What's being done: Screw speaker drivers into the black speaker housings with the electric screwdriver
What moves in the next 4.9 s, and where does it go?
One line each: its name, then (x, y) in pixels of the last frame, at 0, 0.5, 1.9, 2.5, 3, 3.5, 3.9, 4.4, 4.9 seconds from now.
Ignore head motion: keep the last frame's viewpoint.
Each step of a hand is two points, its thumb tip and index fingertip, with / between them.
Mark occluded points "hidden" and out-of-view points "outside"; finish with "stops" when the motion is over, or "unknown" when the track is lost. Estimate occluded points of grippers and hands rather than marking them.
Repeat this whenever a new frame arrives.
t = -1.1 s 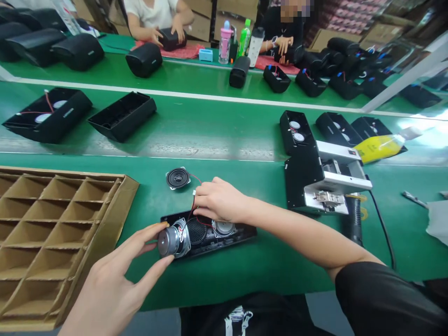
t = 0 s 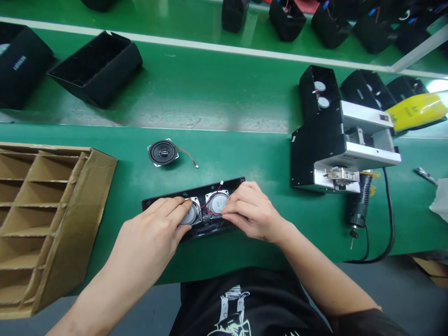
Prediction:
black electric screwdriver with yellow bands: (359, 200) (359, 200) (345, 192) (429, 212) outside hidden outside outside outside
silver-backed speaker driver with red wire: (190, 212) (186, 210) (280, 230) stops
empty black speaker housing: (96, 68) (96, 68) (236, 136) (258, 151) (259, 154) stops
black speaker housing with drivers: (196, 211) (196, 209) (195, 209) (195, 209) (195, 209) (243, 220) (255, 220) (255, 223) (260, 222)
left hand: (187, 216)/(189, 205) (187, 220)/(189, 203) (202, 147)/(204, 158) (214, 164)/(212, 168) (201, 229)/(212, 203) (240, 230)/(267, 218) (254, 231)/(273, 218) (260, 236)/(275, 220) (263, 233)/(272, 210)
right hand: (223, 213)/(224, 216) (231, 217)/(224, 212) (349, 187)/(354, 187) outside/(425, 200) outside unknown

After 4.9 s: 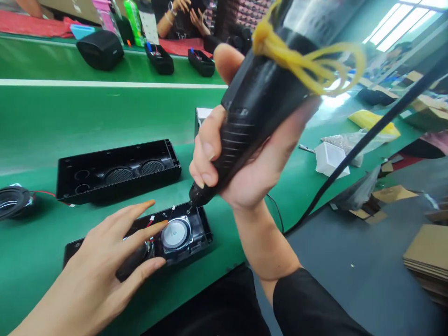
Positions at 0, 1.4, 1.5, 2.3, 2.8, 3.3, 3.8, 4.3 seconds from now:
black electric screwdriver with yellow bands: (265, 93) (203, 126) (201, 126) (183, 150) (179, 161) (317, 81) (288, 90) (298, 90)
left hand: (157, 257)/(167, 225) (174, 238)/(174, 223) (175, 238)/(174, 222) (172, 238)/(176, 220) (170, 237)/(175, 219) (147, 260)/(158, 235) (152, 262)/(165, 233) (152, 261)/(165, 233)
right hand: (329, 25)/(221, 45) (221, 131)/(184, 158) (218, 134)/(183, 161) (185, 172)/(163, 183) (191, 175)/(146, 163) (355, 77)/(281, 76) (315, 87)/(257, 88) (325, 89)/(264, 87)

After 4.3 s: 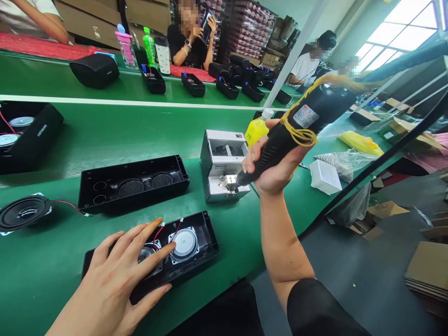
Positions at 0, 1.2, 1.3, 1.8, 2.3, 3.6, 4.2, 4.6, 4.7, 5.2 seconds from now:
black electric screwdriver with yellow bands: (293, 131) (185, 163) (181, 164) (162, 170) (152, 184) (284, 128) (301, 141) (265, 157) (241, 154) (178, 165)
black speaker housing with drivers: (152, 258) (162, 255) (162, 255) (162, 255) (162, 254) (165, 253) (166, 255) (171, 250) (171, 249) (170, 253)
left hand: (160, 273)/(174, 244) (163, 278)/(177, 245) (165, 279)/(177, 245) (167, 282)/(176, 245) (163, 280)/(177, 243) (168, 266)/(183, 243) (148, 265)/(153, 241) (151, 265)/(157, 239) stops
right hand: (312, 134)/(266, 124) (214, 171)/(152, 148) (206, 173)/(150, 156) (196, 175)/(139, 163) (160, 199)/(130, 188) (317, 130)/(264, 124) (340, 145)/(273, 122) unknown

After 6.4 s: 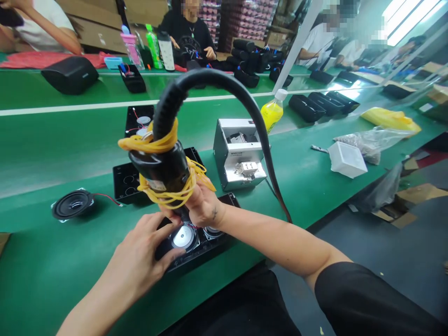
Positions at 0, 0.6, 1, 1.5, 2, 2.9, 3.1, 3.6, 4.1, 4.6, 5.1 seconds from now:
black electric screwdriver with yellow bands: hidden (335, 85) (308, 106) (347, 102) hidden (125, 166) (125, 164) (129, 162) (125, 181) (120, 195) (332, 87)
left hand: (180, 243)/(182, 228) (175, 242)/(179, 224) (175, 243)/(179, 224) (170, 255)/(175, 228) (175, 264)/(183, 241) (179, 263)/(183, 238) (180, 263)/(183, 238) (178, 263)/(182, 238) (178, 262)/(182, 237) (173, 262)/(182, 238) (169, 262)/(178, 237)

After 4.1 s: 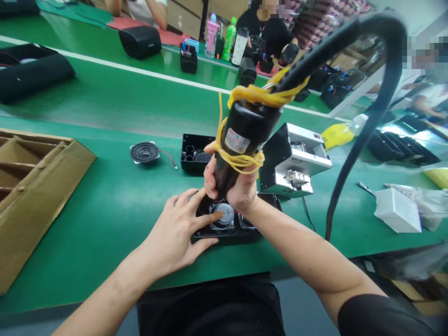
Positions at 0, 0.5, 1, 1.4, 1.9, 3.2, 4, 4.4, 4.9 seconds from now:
black electric screwdriver with yellow bands: (239, 145) (224, 155) outside (426, 135) outside (397, 201) (398, 205) outside outside
black speaker housing with drivers: (231, 219) (233, 218) (229, 217) (237, 219) (233, 215) (232, 216) (232, 216) (238, 217) (242, 220)
left hand: (215, 234)/(223, 214) (211, 232)/(223, 214) (205, 230)/(219, 212) (222, 232)/(242, 212) (237, 227)/(250, 210) (239, 230)/(248, 213) (240, 231)/(249, 213) (253, 229)/(258, 211) (272, 227)/(274, 231)
right hand: (252, 154)/(209, 152) (243, 165)/(198, 172) outside/(425, 110) outside/(379, 128) outside/(430, 137) (429, 219)/(350, 181) (443, 226)/(351, 184) outside/(405, 182) outside

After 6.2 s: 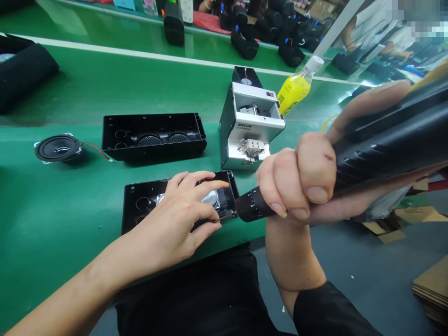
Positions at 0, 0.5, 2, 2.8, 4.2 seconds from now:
black electric screwdriver with yellow bands: (371, 154) (356, 154) (298, 154) (283, 161) (400, 46)
left hand: (218, 219)/(214, 228) (202, 202)/(210, 192) (202, 203)/(211, 189) (202, 204)/(211, 190) (177, 218)/(190, 197)

